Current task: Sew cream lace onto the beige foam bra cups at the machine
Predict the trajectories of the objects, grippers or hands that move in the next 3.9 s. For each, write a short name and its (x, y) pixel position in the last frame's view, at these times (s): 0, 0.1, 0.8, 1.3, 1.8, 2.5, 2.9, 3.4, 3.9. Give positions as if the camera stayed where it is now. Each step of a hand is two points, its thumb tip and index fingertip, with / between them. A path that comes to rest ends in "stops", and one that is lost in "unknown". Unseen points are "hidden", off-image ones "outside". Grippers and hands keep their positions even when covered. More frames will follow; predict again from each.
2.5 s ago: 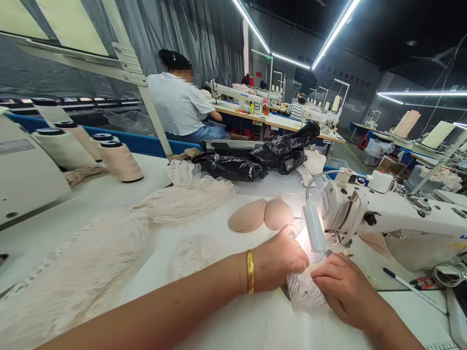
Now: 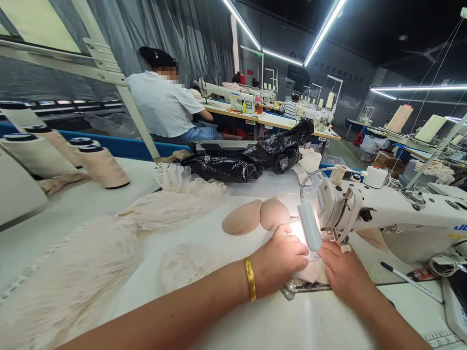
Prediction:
lace-covered foam bra cup: (311, 262) (310, 262) (311, 261) (310, 260) (308, 256) (297, 243) (297, 238) (293, 227) (296, 223)
cream lace piece: (190, 267) (190, 267) (190, 267) (190, 267) (190, 267) (190, 267) (190, 267) (190, 267) (194, 298)
right hand: (332, 263)/(312, 249) (332, 261)/(314, 246) (331, 262)/(315, 245) (334, 257)/(321, 247) (334, 252)/(324, 245) (329, 275)/(321, 284) (328, 267)/(313, 267) (332, 261)/(321, 262) (307, 293)/(300, 299)

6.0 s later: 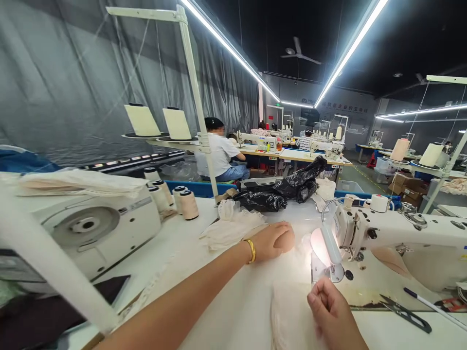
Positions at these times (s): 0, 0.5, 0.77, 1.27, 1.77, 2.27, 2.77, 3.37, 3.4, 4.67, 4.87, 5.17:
cream lace piece: (293, 316) (301, 328) (307, 348) (300, 293) (296, 261) (315, 269) (312, 267) (310, 251) (310, 251) (307, 246) (310, 247) (302, 294)
beige foam bra cup: (286, 238) (281, 235) (294, 315) (299, 293) (303, 278) (322, 282) (320, 279) (318, 260) (318, 260) (315, 253) (316, 253) (311, 295)
left hand: (282, 249)/(292, 233) (276, 233)/(279, 233) (290, 288)/(283, 289) (296, 320)/(322, 285) unknown
right hand: (307, 290)/(313, 305) (317, 285)/(318, 299) (330, 286)/(325, 300) (308, 325)/(306, 314) (315, 291)/(316, 296) (343, 289)/(329, 294) (344, 289)/(328, 291) (345, 286)/(336, 287) (345, 285)/(336, 287) (346, 283)/(333, 280) (341, 281)/(333, 283) (323, 292)/(325, 277)

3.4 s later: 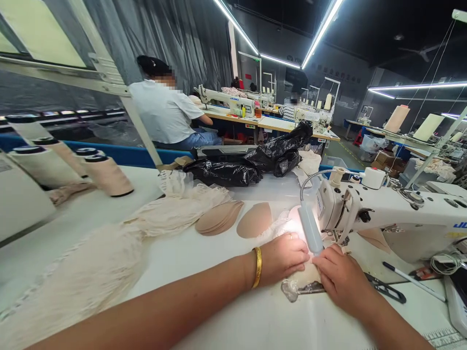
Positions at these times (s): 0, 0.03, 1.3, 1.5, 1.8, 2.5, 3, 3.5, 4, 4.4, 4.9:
cream lace piece: (286, 233) (286, 233) (284, 228) (287, 229) (272, 287) (280, 322) (284, 314) (288, 311) (325, 342) (312, 314) (316, 311)
beige foam bra cup: (296, 243) (296, 243) (293, 235) (294, 235) (284, 287) (285, 322) (289, 316) (294, 312) (317, 325) (311, 287) (314, 280)
left hand: (305, 266)/(305, 266) (305, 265)/(306, 265) (303, 255)/(306, 258) (302, 244)/(301, 250) outside/(306, 333) (269, 308)/(284, 286) (269, 293)/(282, 279) (287, 290)/(299, 284) outside (283, 306)/(291, 316) (289, 301)/(300, 308)
right hand: (324, 268)/(314, 270) (324, 267)/(314, 270) (325, 265)/(311, 262) (320, 266)/(311, 267) (298, 285)/(303, 264) (296, 328)/(305, 271) (297, 320)/(314, 268) (302, 318)/(320, 265) (314, 304)/(309, 308) (324, 270)/(311, 278) (327, 264)/(314, 268)

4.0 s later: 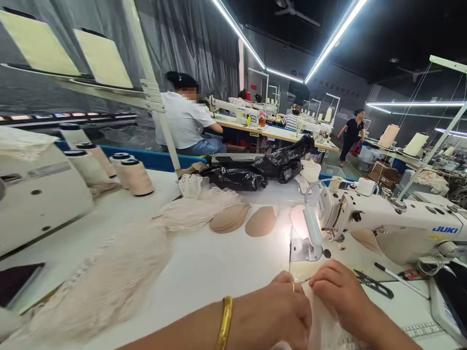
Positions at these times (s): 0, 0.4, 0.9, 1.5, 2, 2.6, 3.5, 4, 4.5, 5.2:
cream lace piece: (321, 323) (310, 305) (313, 304) (308, 295) (307, 286) (309, 269) (311, 260) (313, 256) (303, 254) (305, 251)
beige foam bra cup: (315, 309) (309, 282) (312, 277) (309, 268) (308, 260) (306, 249) (306, 249) (305, 249) (300, 255) (304, 252)
left hand: outside (285, 298)/(292, 307) (290, 295)/(300, 301) (283, 279)/(299, 288) (277, 274)/(288, 276) (281, 263)/(292, 265) unknown
right hand: (312, 293)/(308, 298) (322, 267)/(310, 274) (324, 263)/(313, 266) unknown

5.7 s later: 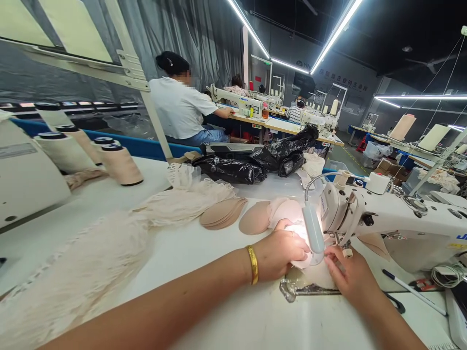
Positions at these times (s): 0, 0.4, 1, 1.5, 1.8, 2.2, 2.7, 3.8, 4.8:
cream lace piece: (304, 249) (304, 249) (302, 251) (303, 250) (303, 244) (300, 235) (297, 233) (275, 236) hidden
beige foam bra cup: (303, 252) (303, 253) (302, 256) (304, 252) (303, 246) (301, 236) (300, 234) (284, 238) hidden
left hand: (289, 258)/(295, 266) (288, 262)/(295, 267) (295, 264)/(305, 264) (303, 285)/(296, 285) (302, 277)/(295, 282) (305, 263)/(299, 267) (272, 242)/(280, 247) (301, 260)/(299, 265) (115, 335)/(121, 329)
right hand: (331, 257)/(324, 258) (331, 254)/(326, 254) (332, 257)/(326, 252) (322, 279)/(316, 289) (323, 275)/(316, 284) (323, 263)/(314, 263) (324, 263)/(317, 264) (324, 262)/(317, 258) unknown

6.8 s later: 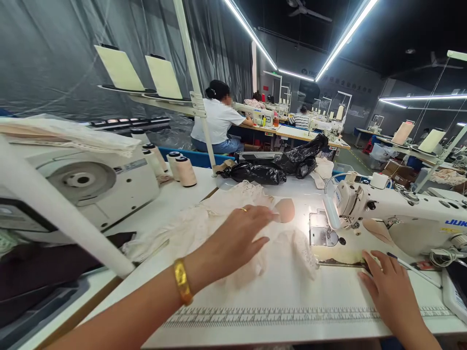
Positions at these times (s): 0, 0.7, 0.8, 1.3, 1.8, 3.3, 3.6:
black thread snips: (371, 262) (389, 263) stops
cream lace piece: (298, 251) (313, 289) (318, 286) (318, 274) (310, 277) (319, 287) (316, 287)
beige foam bra cup: (285, 210) (285, 210) (285, 210) (285, 210) (285, 210) (320, 267) (324, 279)
left hand: (263, 238)/(279, 221) (315, 259)/(304, 265) (310, 257)/(301, 263) (308, 261)/(306, 256) (288, 219)/(289, 218) (323, 289)/(339, 257) (318, 299)/(305, 282)
right hand: (361, 271)/(362, 256) (322, 270)/(319, 263) (325, 264)/(328, 273) (338, 252)/(336, 267) (329, 241)/(328, 254) (320, 271)/(327, 281) (337, 267)/(341, 279)

